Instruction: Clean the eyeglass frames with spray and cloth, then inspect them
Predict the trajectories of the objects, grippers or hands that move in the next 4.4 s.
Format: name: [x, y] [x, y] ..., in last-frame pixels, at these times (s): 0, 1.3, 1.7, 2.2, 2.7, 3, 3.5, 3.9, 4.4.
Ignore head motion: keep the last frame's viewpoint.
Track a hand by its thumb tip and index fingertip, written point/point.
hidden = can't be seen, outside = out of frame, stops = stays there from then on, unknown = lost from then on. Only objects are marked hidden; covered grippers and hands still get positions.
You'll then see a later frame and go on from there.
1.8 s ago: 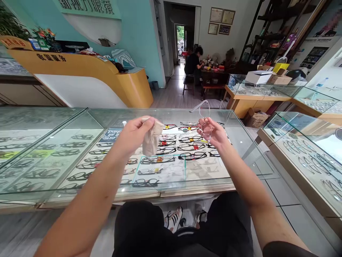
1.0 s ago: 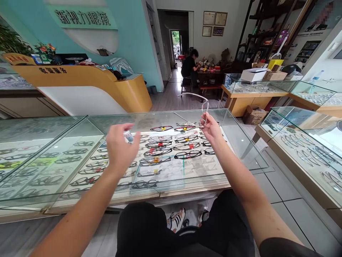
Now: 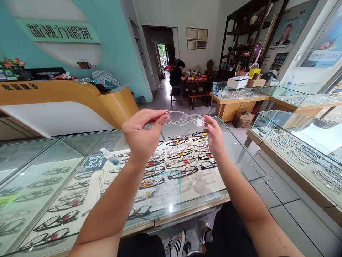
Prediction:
clear-framed eyeglasses: [188, 119] [166, 101] [165, 101] [162, 101] [163, 103] stops
left hand: [168, 114]/[167, 111] [148, 113]/[138, 95] [152, 111]/[137, 94] [152, 111]/[135, 97] [156, 113]/[138, 98] [155, 111]/[141, 98] [159, 112]/[144, 100] stops
right hand: [207, 125]/[205, 118] [189, 102]/[190, 101] [187, 106]/[188, 96] [175, 110]/[182, 94] [175, 110]/[181, 99] [176, 110]/[185, 97] [176, 110]/[186, 92] stops

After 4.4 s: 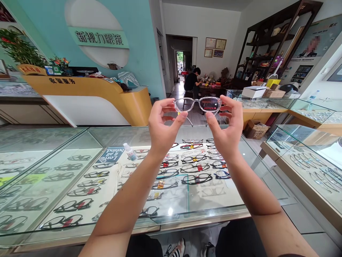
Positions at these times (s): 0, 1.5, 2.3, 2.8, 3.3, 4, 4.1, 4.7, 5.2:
right hand: [208, 114]/[218, 97] [207, 115]/[213, 101] [207, 115]/[214, 96] [205, 114]/[209, 99] [205, 114]/[209, 99] [207, 115]/[216, 98] [207, 115]/[216, 98] [207, 115]/[214, 96] [207, 115]/[213, 96]

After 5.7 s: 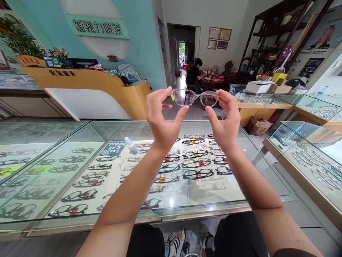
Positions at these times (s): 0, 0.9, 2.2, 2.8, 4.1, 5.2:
clear-framed eyeglasses: [196, 98] [197, 98] [189, 113] [184, 130] [186, 141] [189, 140]
left hand: [189, 111]/[172, 89] [189, 110]/[174, 92] [186, 124]/[167, 107] [182, 145]/[166, 133] [188, 148]/[180, 134] [186, 149]/[182, 144]
right hand: [209, 110]/[218, 89] [212, 109]/[219, 86] [207, 129]/[212, 106] [203, 139]/[201, 126] [198, 143]/[195, 141] [195, 145]/[195, 146]

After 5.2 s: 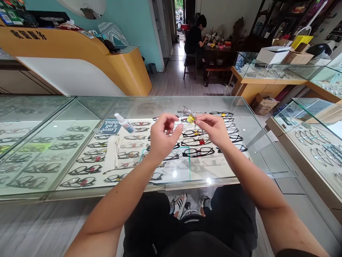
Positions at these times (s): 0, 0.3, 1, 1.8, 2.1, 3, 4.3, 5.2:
clear-framed eyeglasses: [187, 117] [188, 115] [171, 115] [167, 123] [167, 125] hidden hidden hidden
dark red eyeglasses: [168, 118] [168, 118] [168, 118] [168, 118] [168, 118] [191, 108] [194, 119] [175, 108]
left hand: [184, 126]/[179, 121] [191, 127]/[191, 124] [166, 117]/[166, 118] [165, 124]/[166, 122] [167, 119]/[166, 117] [189, 110]/[185, 111] [194, 124]/[190, 123] [176, 111]/[171, 114]
right hand: [194, 123]/[194, 124] [192, 125]/[189, 123] [199, 120]/[213, 128] [196, 124]/[211, 131] [195, 125]/[208, 132] [204, 115]/[209, 113] [195, 125]/[209, 122] [202, 117]/[214, 118]

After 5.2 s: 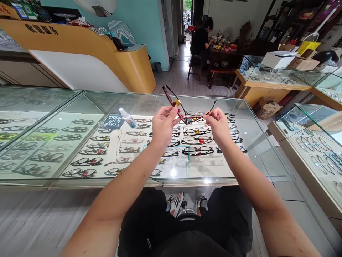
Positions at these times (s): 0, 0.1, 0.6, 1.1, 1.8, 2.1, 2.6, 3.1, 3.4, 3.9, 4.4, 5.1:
dark red eyeglasses: [177, 106] [177, 105] [189, 114] [190, 114] [193, 114] [193, 112] [190, 110] [194, 116] [194, 115] [195, 117] [212, 108] [220, 104]
small spray bottle: [128, 118] [128, 118] [128, 118] [128, 118] [128, 118] [128, 118] [128, 118] [128, 118] [128, 118] [128, 118] [128, 112] [129, 105]
left hand: [179, 109]/[174, 112] [178, 108]/[174, 111] [190, 118]/[186, 118] [191, 119]/[187, 120] [192, 121]/[188, 121] [190, 120]/[188, 122] [189, 118]/[187, 119] [195, 123]/[191, 123] [195, 124]/[190, 124] [196, 127]/[190, 123] [129, 106]/[112, 99] [138, 101]/[132, 102]
right hand: [203, 116]/[215, 118] [203, 114]/[211, 118] [199, 118]/[196, 119] [198, 119]/[196, 121] [199, 121]/[199, 123] [214, 110]/[212, 110] [209, 119]/[205, 122] [199, 126]/[197, 125] [190, 129]/[191, 123] [191, 128]/[191, 121] [207, 114]/[208, 114] [215, 108]/[213, 104]

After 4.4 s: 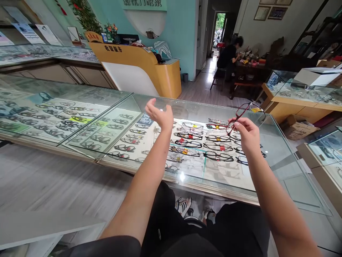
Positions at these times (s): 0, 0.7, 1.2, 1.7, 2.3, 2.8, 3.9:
dark red eyeglasses: [239, 118] [247, 115] [222, 125] [217, 128] [230, 121] stops
small spray bottle: [167, 113] [168, 107] [199, 123] [204, 127] [208, 133] [184, 112] [167, 108]
left hand: [167, 108]/[158, 102] [176, 105]/[171, 105] [196, 105]/[202, 128] [208, 115]/[206, 131] [215, 126]/[208, 139] [190, 104]/[189, 115] [173, 112]/[170, 109]
right hand: [234, 123]/[235, 123] [242, 119]/[240, 115] [222, 131]/[217, 131] [218, 135]/[214, 134] [230, 127]/[224, 127] stops

